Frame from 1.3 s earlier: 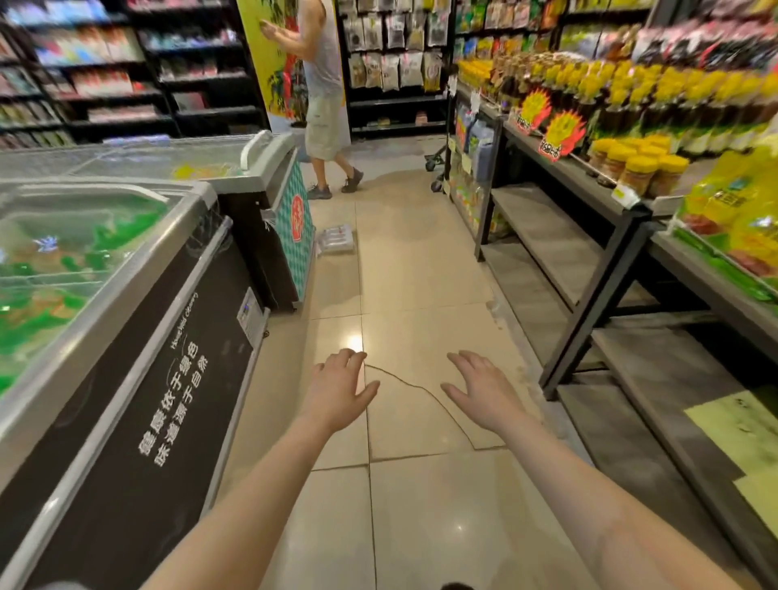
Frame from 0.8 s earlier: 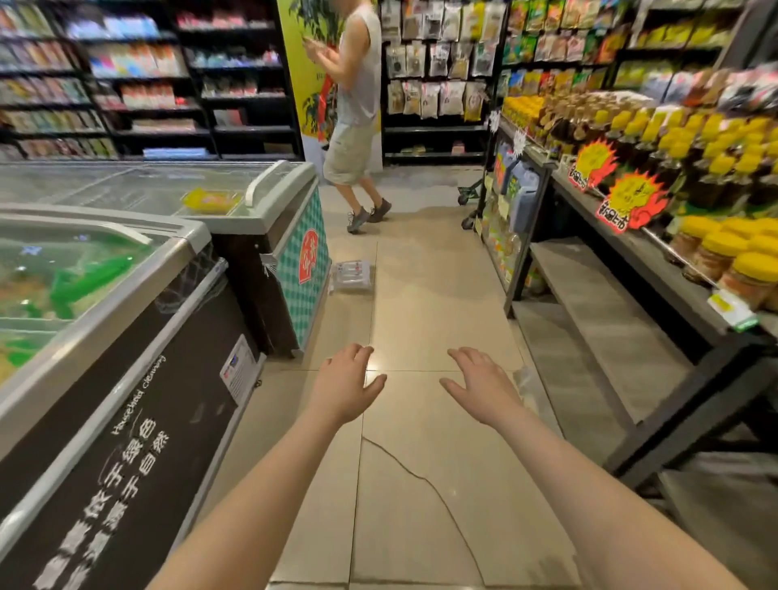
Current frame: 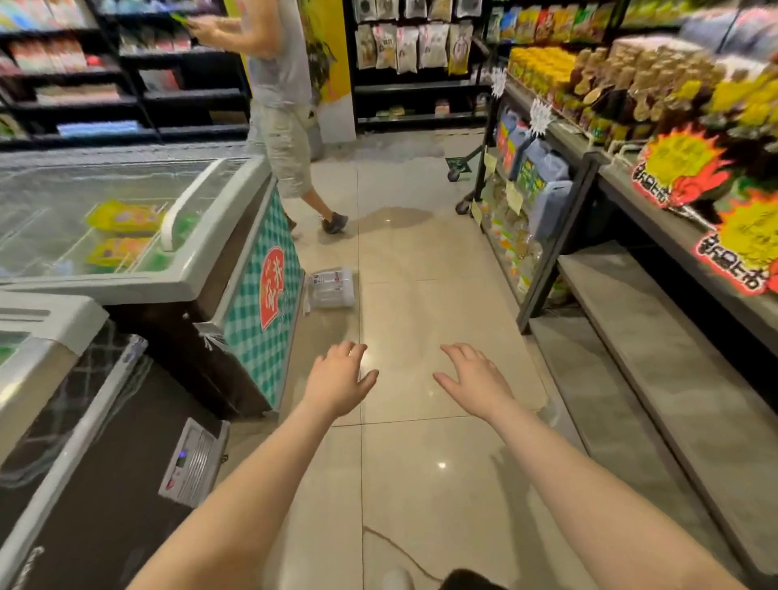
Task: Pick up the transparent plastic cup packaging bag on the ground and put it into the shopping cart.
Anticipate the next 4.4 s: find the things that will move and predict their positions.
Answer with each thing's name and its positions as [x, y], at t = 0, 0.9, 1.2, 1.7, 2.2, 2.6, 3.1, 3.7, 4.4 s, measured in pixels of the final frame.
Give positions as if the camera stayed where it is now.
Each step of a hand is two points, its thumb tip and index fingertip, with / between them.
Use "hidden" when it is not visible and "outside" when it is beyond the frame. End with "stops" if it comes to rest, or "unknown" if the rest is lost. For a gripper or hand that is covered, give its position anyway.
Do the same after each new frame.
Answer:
clear bag of plastic cups: [331, 288] [331, 288] [331, 288] [331, 288] [331, 288] [331, 289] [333, 259] [335, 203] [384, 244]
left hand: [377, 370]/[364, 346] [349, 240]/[339, 235] [337, 224]/[329, 223] [319, 224]/[310, 227] [331, 254]/[323, 261] [335, 298]/[323, 311] [330, 263]/[321, 279] [341, 208]/[337, 229] [416, 230]/[417, 267]
right hand: [437, 371]/[444, 343] [392, 228]/[394, 220] [378, 218]/[381, 213] [357, 209]/[356, 206] [347, 231]/[343, 230] [339, 272]/[337, 269] [342, 246]/[340, 244] [337, 180]/[330, 192] [365, 217]/[337, 231]

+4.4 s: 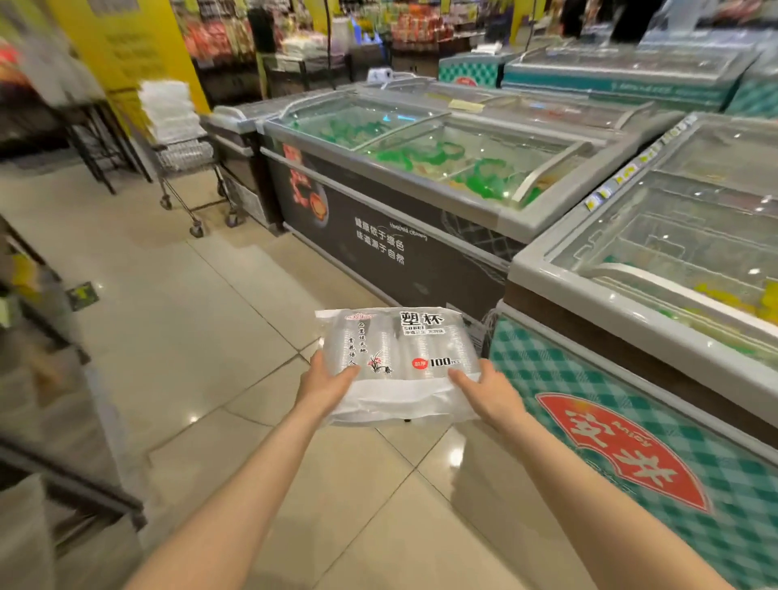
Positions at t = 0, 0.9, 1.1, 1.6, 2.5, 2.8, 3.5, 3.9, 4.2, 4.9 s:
clear bag of plastic cups: [397, 364] [297, 246] [270, 239] [204, 216] [174, 177] [152, 162] [127, 128] [123, 91] [132, 76] [157, 77]
left hand: [358, 367]/[334, 352] [265, 251]/[239, 248] [238, 244]/[215, 243] [170, 214]/[154, 217] [150, 172]/[137, 180] [128, 160]/[116, 162] [106, 125]/[94, 128] [103, 91]/[93, 90] [113, 75]/[105, 75] [139, 75]/[134, 77]
right hand: [448, 368]/[478, 362] [329, 235]/[348, 238] [295, 224]/[316, 230] [228, 203]/[250, 203] [191, 169]/[205, 168] [168, 155]/[182, 154] [142, 122]/[155, 122] [138, 89]/[150, 87] [143, 74]/[157, 71] [168, 72]/[179, 72]

